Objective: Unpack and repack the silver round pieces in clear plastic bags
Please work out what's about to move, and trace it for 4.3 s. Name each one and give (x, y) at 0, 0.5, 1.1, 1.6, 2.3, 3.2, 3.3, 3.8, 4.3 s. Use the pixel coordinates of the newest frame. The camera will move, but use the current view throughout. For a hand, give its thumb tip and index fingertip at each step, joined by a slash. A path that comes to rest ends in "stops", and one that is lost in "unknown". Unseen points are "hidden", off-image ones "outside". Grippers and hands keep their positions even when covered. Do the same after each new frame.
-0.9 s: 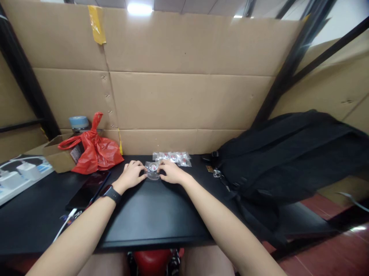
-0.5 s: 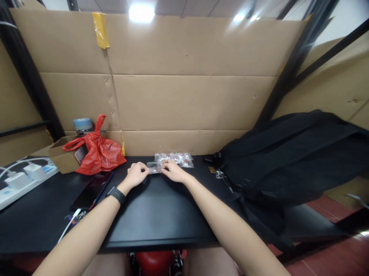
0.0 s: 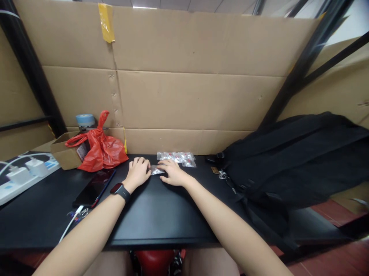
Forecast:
clear plastic bag with silver round piece: (156, 170) (157, 168) (164, 170) (179, 163) (178, 163) (178, 163) (178, 163) hidden hidden
small clear plastic bag: (164, 158) (164, 158) (164, 158) (164, 158) (164, 158) (164, 158) (164, 158) (163, 161) (156, 165)
silver round piece: hidden hidden hidden (165, 162) (165, 162) (165, 162) (165, 162) (164, 162) (156, 166)
right hand: (161, 176)/(157, 168) (162, 171)/(159, 164) (171, 173)/(168, 159) (185, 167)/(186, 158) (193, 164)/(193, 160) (190, 174)/(193, 169) (190, 175)/(193, 169) (168, 166)/(164, 163) (159, 167)/(160, 167)

